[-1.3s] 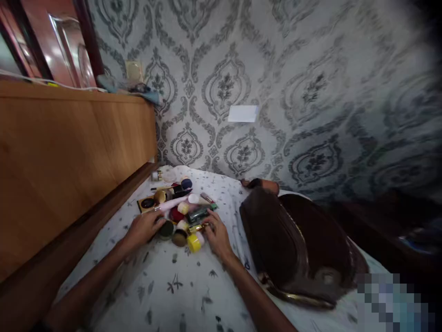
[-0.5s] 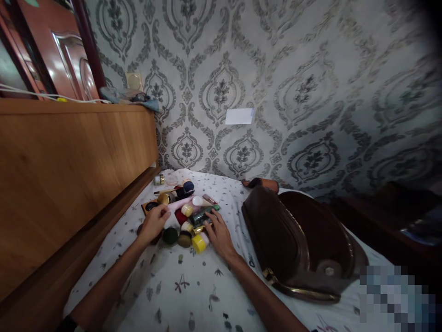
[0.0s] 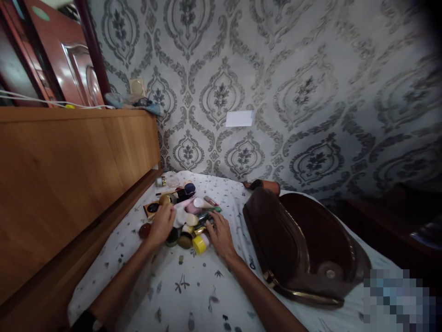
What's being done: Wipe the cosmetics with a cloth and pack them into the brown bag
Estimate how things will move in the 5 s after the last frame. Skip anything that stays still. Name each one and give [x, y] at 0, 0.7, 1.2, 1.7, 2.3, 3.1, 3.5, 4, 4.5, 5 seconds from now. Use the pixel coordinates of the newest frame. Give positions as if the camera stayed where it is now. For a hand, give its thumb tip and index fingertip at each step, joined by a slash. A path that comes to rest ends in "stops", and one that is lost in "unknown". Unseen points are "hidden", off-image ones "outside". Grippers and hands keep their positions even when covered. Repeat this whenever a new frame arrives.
red glass jar with rose-gold lid: hidden hidden hidden [181, 190] [181, 190] [177, 189] [195, 180] [205, 197] [216, 218] [224, 216]
white wiping cloth: [179, 217] [171, 218] [171, 218] [171, 218] [171, 218] [171, 218] [171, 218] [171, 218] [184, 207] [185, 219]
left hand: [175, 209]/[174, 213] [193, 237]/[199, 229] [195, 236]/[197, 239] [196, 234]/[198, 237] [196, 234]/[198, 237] [198, 234]/[197, 237] [196, 236]/[197, 238] [197, 223]/[204, 219] [183, 192]/[188, 192] [221, 247]/[218, 247]
right hand: [208, 221]/[207, 213] [165, 207]/[164, 197] [170, 193]/[168, 193] [191, 186]/[193, 182] [179, 185]/[186, 188] [173, 189]/[178, 187] [190, 181]/[197, 178] unknown

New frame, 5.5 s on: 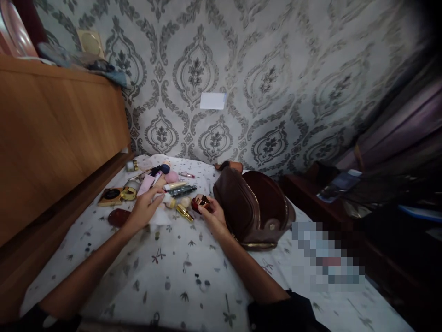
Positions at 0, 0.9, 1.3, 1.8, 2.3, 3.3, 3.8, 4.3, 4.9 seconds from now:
red glass jar with rose-gold lid: [200, 204] [191, 234] [191, 233] [192, 234] [191, 233] [201, 235] [197, 234] [195, 228] [196, 230]
white wiping cloth: [161, 215] [180, 243] [190, 216] [192, 218] [185, 224] [211, 237] [204, 232] [194, 227] [190, 226]
left hand: [163, 195]/[165, 196] [180, 225]/[191, 219] [179, 214]/[185, 205] [182, 222]/[186, 215] [181, 212]/[181, 213] [201, 239]/[201, 234] [200, 236]/[197, 223] [197, 232]/[183, 229] [182, 208]/[178, 219]
right hand: [199, 206]/[203, 198] [192, 247]/[191, 224] [192, 248]/[191, 224] [190, 248]/[190, 225] [190, 247]/[190, 224] [193, 243]/[193, 232] [192, 244]/[195, 215] [191, 240]/[197, 214] [193, 240]/[194, 219]

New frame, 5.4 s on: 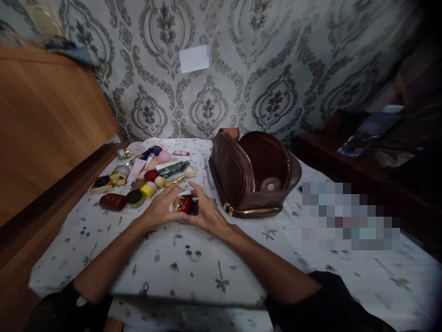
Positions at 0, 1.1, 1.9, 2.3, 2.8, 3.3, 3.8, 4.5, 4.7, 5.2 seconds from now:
red glass jar with rose-gold lid: [183, 205] [178, 208] [187, 202] [191, 204] [181, 205] [190, 197] [187, 193] [192, 202] [189, 201] [175, 215]
white wiping cloth: [181, 194] [164, 196] [176, 190] [179, 201] [173, 198] [182, 200] [177, 193] [175, 204] [176, 202] [168, 192]
left hand: [189, 214]/[187, 194] [161, 178]/[164, 186] [176, 195]/[182, 186] [182, 197]/[182, 197] [173, 187]/[174, 199] [179, 192]/[179, 195] [176, 189]/[173, 189] [183, 210]/[190, 198] [184, 206]/[190, 194] [180, 189]/[179, 193]
right hand: [181, 217]/[188, 182] [178, 216]/[176, 200] [184, 201]/[183, 197] [183, 210]/[184, 203] [179, 212]/[181, 191] [184, 206]/[186, 188] [189, 192]/[186, 189] [190, 190]/[178, 202] [189, 190]/[179, 200] [180, 211]/[173, 209]

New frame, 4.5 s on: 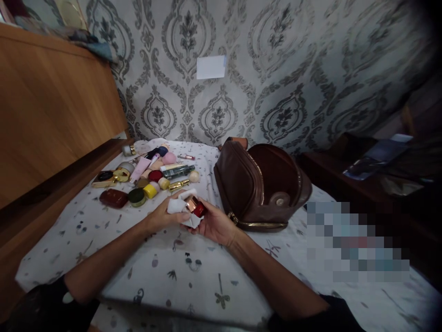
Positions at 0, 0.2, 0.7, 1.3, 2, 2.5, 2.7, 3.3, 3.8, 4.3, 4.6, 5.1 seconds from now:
red glass jar with rose-gold lid: [196, 207] [194, 207] [180, 220] [174, 251] [188, 215] [190, 214] [190, 213] [195, 209] [191, 210] [192, 211] [195, 208] [190, 211]
white wiping cloth: [181, 208] [181, 206] [174, 195] [177, 197] [170, 194] [180, 202] [181, 199] [177, 206] [178, 199] [181, 205] [179, 205] [179, 200]
left hand: [189, 216]/[195, 203] [191, 211]/[196, 200] [187, 193]/[184, 197] [184, 200]/[184, 195] [173, 199]/[180, 192] [176, 210]/[189, 189] [180, 202]/[190, 187] [179, 209]/[182, 207] [178, 202]/[182, 198] [183, 208]/[188, 207] [181, 207]/[185, 206] [179, 202]/[187, 197]
right hand: [195, 195]/[182, 206] [194, 195]/[183, 204] [186, 216]/[177, 213] [170, 252]/[167, 223] [179, 225]/[185, 210] [183, 221]/[188, 207] [183, 221]/[190, 209] [188, 215]/[193, 205] [187, 218]/[190, 198] [185, 218]/[185, 194] [187, 214]/[191, 201] [187, 220]/[188, 190]

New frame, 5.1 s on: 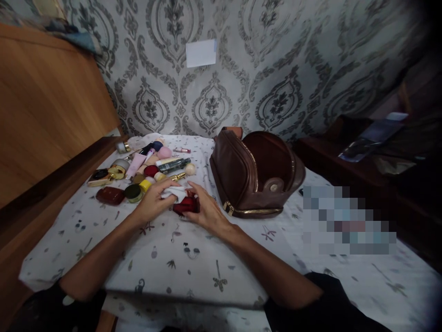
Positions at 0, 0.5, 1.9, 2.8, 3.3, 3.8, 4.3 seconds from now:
red glass jar with rose-gold lid: [186, 203] [192, 204] [180, 207] [183, 203] [178, 199] [183, 200] [183, 198]
white wiping cloth: [175, 193] [179, 210] [163, 200] [179, 214] [171, 213] stops
left hand: [174, 195]/[182, 190] [179, 207]/[191, 206] [166, 201]/[172, 196] [171, 214]/[183, 207] [160, 217]/[179, 209] [166, 216]/[182, 212] [167, 218]/[181, 214]
right hand: [184, 212]/[184, 183] [182, 213]/[181, 195] [186, 198]/[177, 192] [181, 201]/[175, 195] [178, 207]/[178, 195] [182, 196]/[182, 195] [189, 187]/[184, 196]

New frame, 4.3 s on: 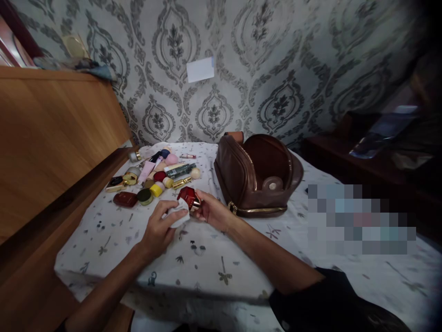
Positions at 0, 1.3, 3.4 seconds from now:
white wiping cloth: [179, 214] [174, 204] [186, 212]
left hand: [175, 217]/[187, 213] [180, 199]/[175, 197] [187, 212]/[186, 206]
right hand: [193, 188]/[189, 197] [209, 187]/[194, 176] [238, 140]/[240, 142]

